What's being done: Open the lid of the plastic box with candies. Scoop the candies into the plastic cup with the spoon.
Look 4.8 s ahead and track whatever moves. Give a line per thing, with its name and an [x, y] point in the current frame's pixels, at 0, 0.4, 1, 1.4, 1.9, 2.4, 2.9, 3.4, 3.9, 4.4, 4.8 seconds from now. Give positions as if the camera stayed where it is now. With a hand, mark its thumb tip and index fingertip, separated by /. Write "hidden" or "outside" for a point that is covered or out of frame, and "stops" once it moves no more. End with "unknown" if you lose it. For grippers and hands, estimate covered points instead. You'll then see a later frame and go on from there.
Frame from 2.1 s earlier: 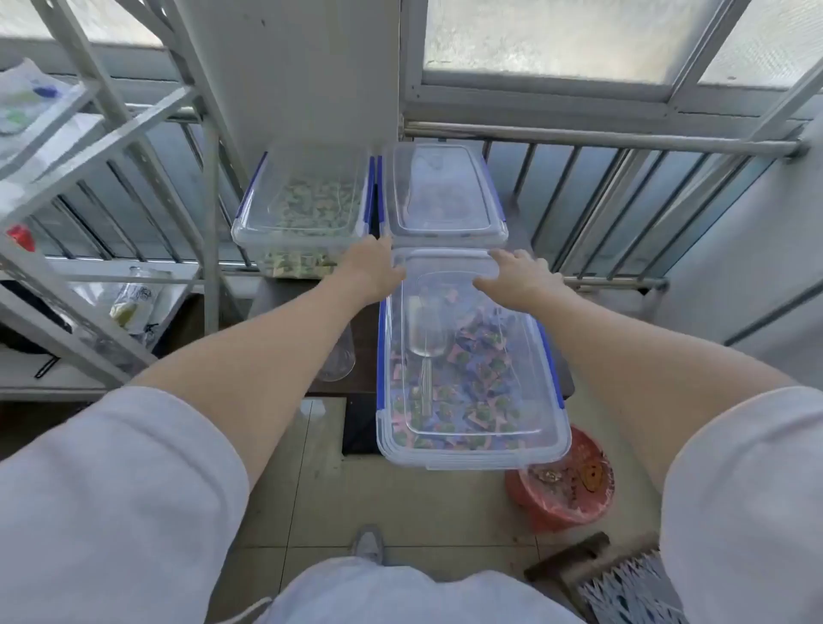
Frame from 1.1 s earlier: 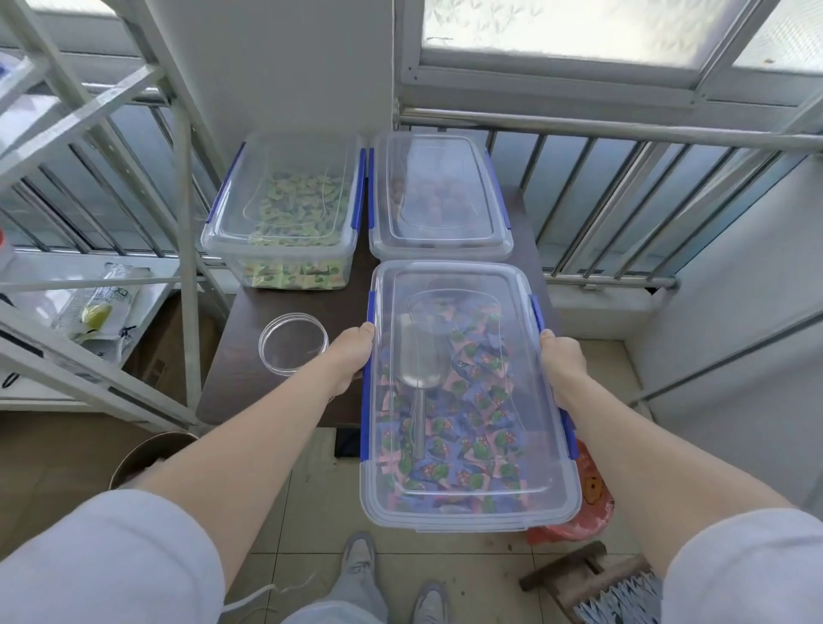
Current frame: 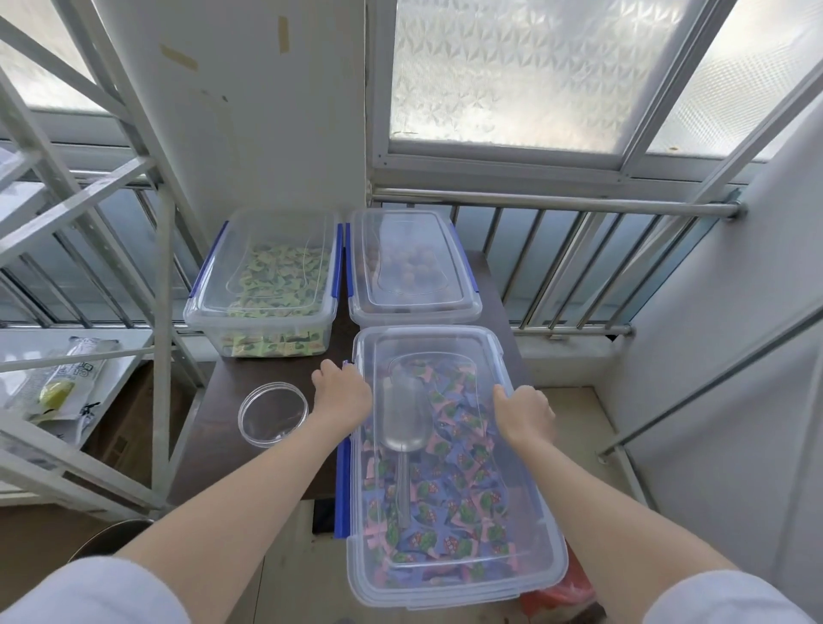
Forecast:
clear plastic box lid: [445, 453] [446, 450] [439, 396] [402, 303] [395, 264] [401, 268] stops
clear plastic cup: [276, 423] [276, 423] [276, 423] [276, 423] [280, 433] [292, 383] [342, 329] [329, 363] [318, 367] [328, 364] [331, 359]
metal scoop: [404, 423] [404, 423] [404, 423] [404, 423] [404, 423] [404, 423] [404, 423] [402, 423] [406, 409] [461, 444] [443, 416]
left hand: [349, 380]/[345, 381] [364, 380]/[357, 398] [352, 320]/[344, 339] [305, 296]/[321, 313] [308, 431]/[315, 374] [308, 377]/[318, 336] [378, 356]/[363, 263] [358, 381]/[344, 307] [343, 383]/[326, 309] [354, 377]/[337, 307] [356, 370]/[337, 302]
right hand: [504, 386]/[510, 411] [507, 381]/[513, 405] [499, 336]/[488, 346] [479, 330]/[467, 320] [437, 299]/[441, 303] [398, 290]/[397, 281] [384, 313]/[376, 315] [407, 461]/[422, 456] [424, 450]/[425, 451] [488, 429]/[485, 433] [475, 432]/[471, 439]

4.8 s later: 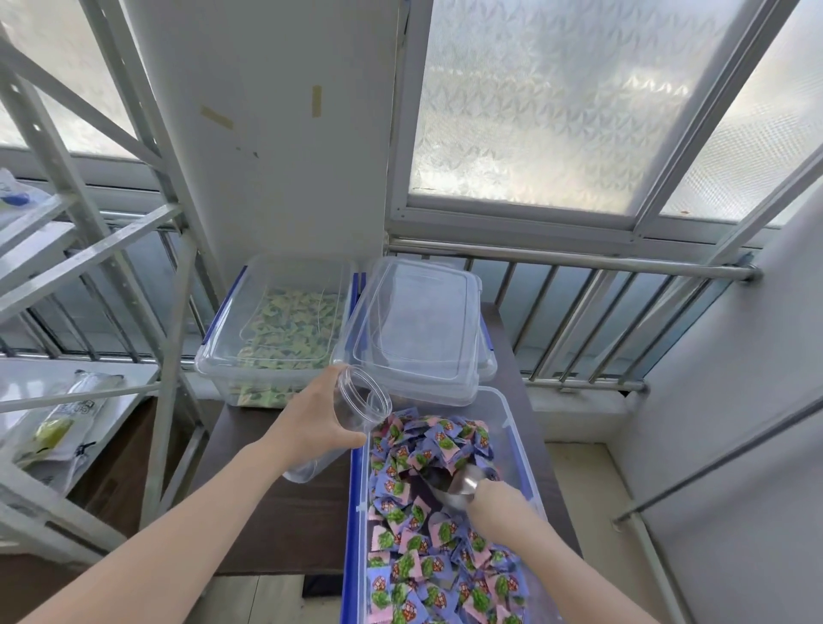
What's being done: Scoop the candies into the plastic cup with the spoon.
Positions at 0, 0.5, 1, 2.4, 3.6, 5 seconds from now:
clear plastic cup: [342, 419] [343, 427] [340, 427] [351, 422] [346, 423] [369, 445]
metal scoop: [455, 485] [438, 478] [436, 465] [478, 422] [432, 461] [429, 406]
left hand: [368, 436]/[351, 360] [371, 442]/[356, 372] [365, 445]/[352, 375] [370, 446]/[368, 375] [363, 446]/[360, 375] [381, 471]/[382, 389]
right hand: [489, 506]/[485, 514] [470, 491]/[467, 495] [462, 484]/[467, 496] [530, 426]/[535, 438] [463, 472]/[468, 487] [472, 397]/[503, 410]

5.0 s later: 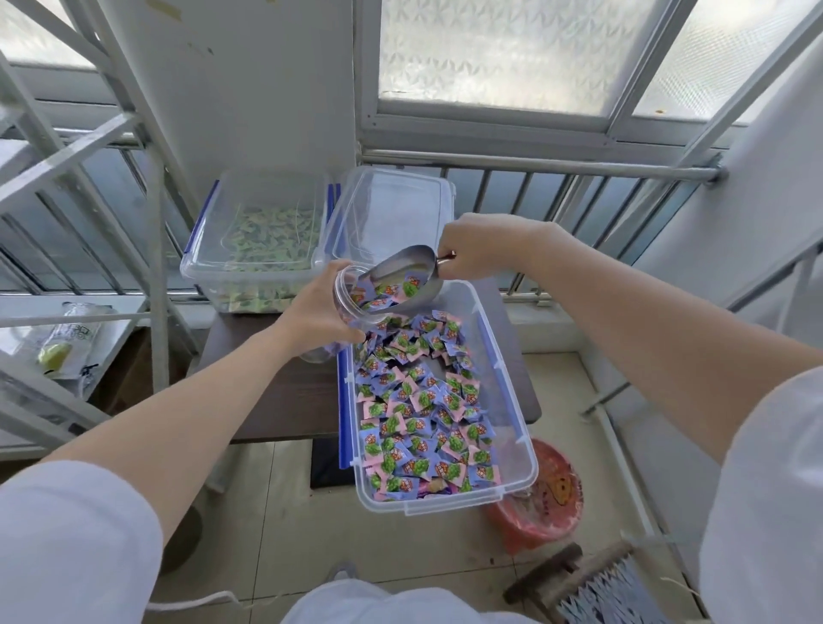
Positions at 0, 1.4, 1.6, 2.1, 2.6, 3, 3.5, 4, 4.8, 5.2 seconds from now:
clear plastic cup: [350, 310] [324, 322] [323, 323] [324, 321] [332, 319] [337, 317] [327, 325] stops
metal scoop: [403, 280] [412, 334] [406, 334] [416, 333] [435, 302] [385, 283] [404, 284] [380, 276] [420, 355] [395, 338]
left hand: [363, 340]/[360, 271] [343, 338]/[327, 280] [340, 340]/[326, 281] [341, 338]/[328, 279] [348, 339]/[339, 276] [353, 342]/[347, 276] [347, 348]/[332, 283] [344, 349]/[332, 283] [341, 347]/[325, 286] [338, 344]/[324, 286]
right hand: [439, 265]/[466, 273] [446, 340]/[448, 347] [435, 339]/[436, 346] [441, 348]/[451, 356] [479, 321]/[484, 330] [430, 269]/[449, 280] [447, 275]/[472, 285] [425, 252]/[441, 260] [452, 354]/[457, 362] [426, 350]/[427, 354]

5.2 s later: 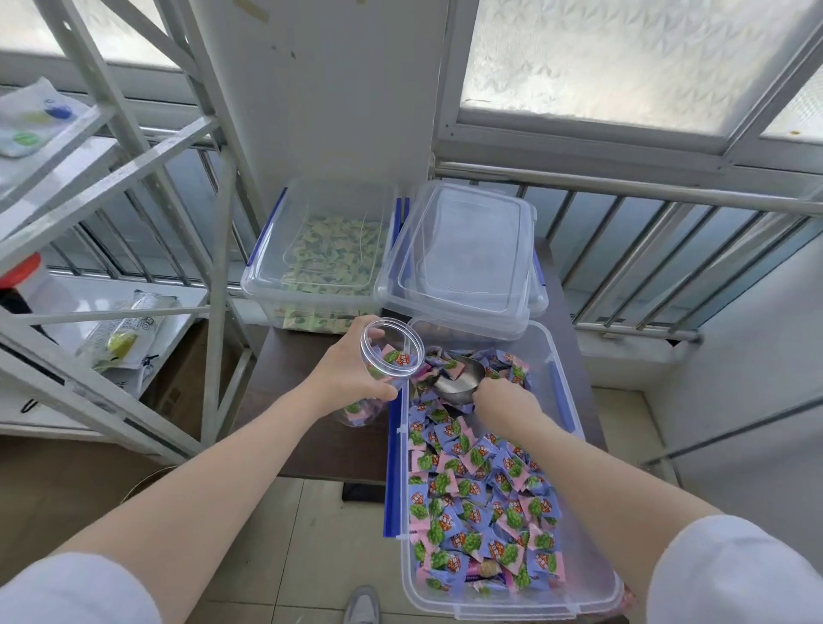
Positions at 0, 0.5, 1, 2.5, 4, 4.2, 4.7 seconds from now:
clear plastic cup: [379, 369] [382, 363] [399, 358] [376, 358] [382, 357] [390, 360] [385, 364]
metal scoop: [455, 381] [478, 379] [502, 327] [528, 427] [495, 376] [506, 339] [449, 312]
left hand: [396, 392]/[387, 323] [398, 390]/[391, 315] [409, 389]/[417, 314] [398, 383]/[382, 312] [401, 387]/[390, 311] [408, 391]/[401, 314] [400, 395]/[394, 317]
right hand: [490, 402]/[489, 404] [506, 400]/[515, 412] [558, 341]/[569, 355] [562, 422]/[575, 438] [531, 404]/[539, 413] [555, 366]/[570, 380] [498, 292]/[523, 301]

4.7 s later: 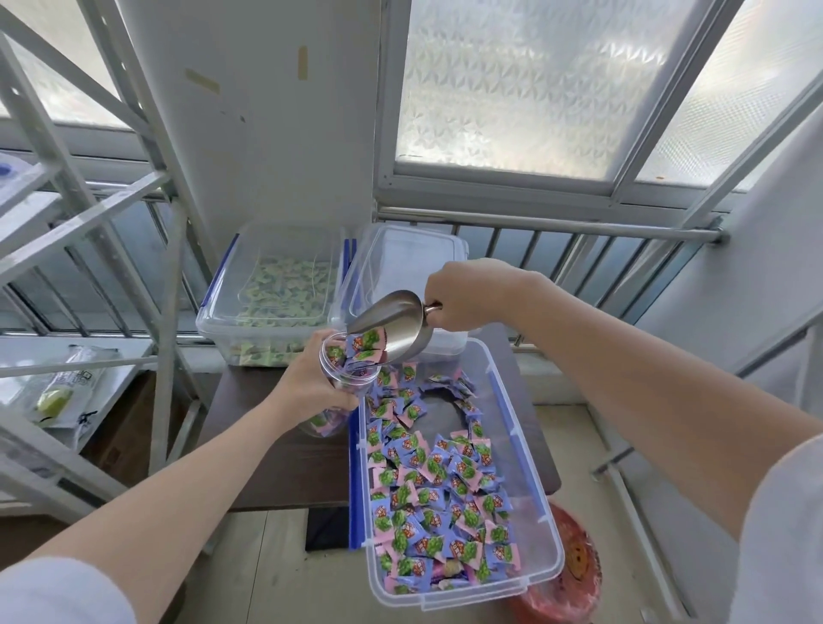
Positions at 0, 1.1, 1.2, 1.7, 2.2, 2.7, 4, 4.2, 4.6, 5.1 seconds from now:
metal scoop: [393, 327] [429, 322] [434, 324] [458, 417] [423, 401] [418, 400] [467, 377] [443, 337] [411, 340] [439, 341]
left hand: [356, 408]/[347, 339] [354, 397]/[332, 332] [356, 397]/[333, 332] [353, 403]/[328, 344] [352, 398]/[333, 340] [351, 396]/[335, 338] [358, 403]/[351, 337] [362, 402]/[358, 335] [360, 406]/[352, 340] [358, 402]/[347, 335]
right hand: [432, 307]/[452, 312] [472, 315]/[501, 328] [475, 320]/[507, 331] [497, 416]/[503, 420] [453, 408]/[457, 417] [454, 417]/[457, 428] [505, 395]/[520, 407] [486, 348]/[503, 361] [453, 326]/[474, 336] [484, 337]/[510, 347]

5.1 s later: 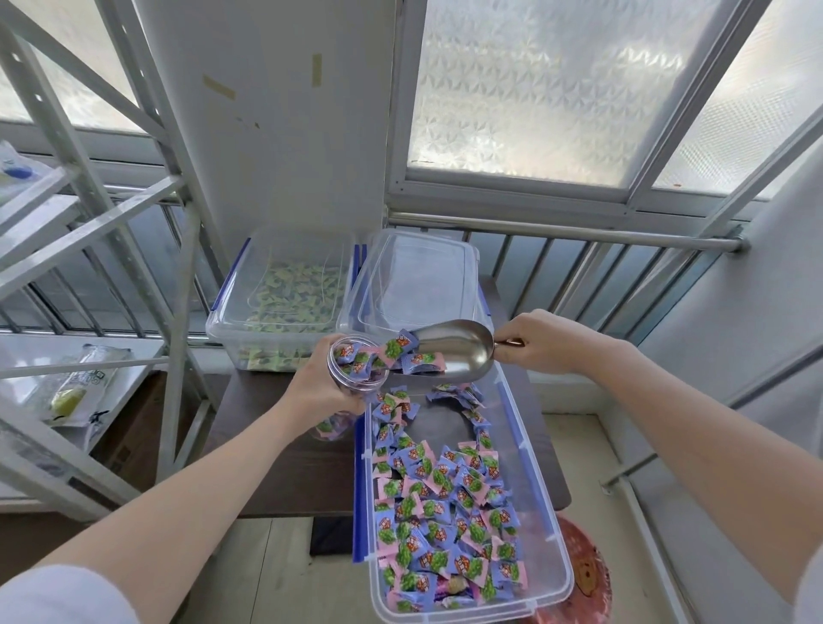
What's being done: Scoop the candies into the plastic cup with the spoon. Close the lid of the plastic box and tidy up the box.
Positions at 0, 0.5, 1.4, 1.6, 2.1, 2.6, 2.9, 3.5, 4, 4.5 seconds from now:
clear plastic box lid: [417, 291] [417, 291] [417, 291] [417, 291] [417, 291] [417, 291] [425, 286] [426, 278] [451, 281] [467, 406]
clear plastic cup: [348, 385] [347, 383] [326, 393] [317, 397] [323, 407] [326, 408] stops
metal scoop: [447, 352] [469, 351] [462, 386] [450, 386] [425, 396] [418, 403] [437, 413] stops
left hand: [365, 412]/[355, 344] [366, 411]/[354, 341] [349, 410]/[323, 351] [340, 410]/[315, 356] [337, 425]/[312, 369] [328, 423]/[313, 356] [327, 396]/[327, 347] [337, 306]/[340, 289] [379, 281]/[386, 289] [383, 368]/[379, 379]
right hand: [494, 349]/[521, 360] [512, 354]/[536, 369] [501, 394]/[523, 411] [488, 395]/[509, 413] [456, 402]/[465, 421] [445, 404]/[454, 412] [459, 334]/[455, 352] [476, 302]/[484, 302] [519, 312]/[534, 308] [531, 384]/[536, 395]

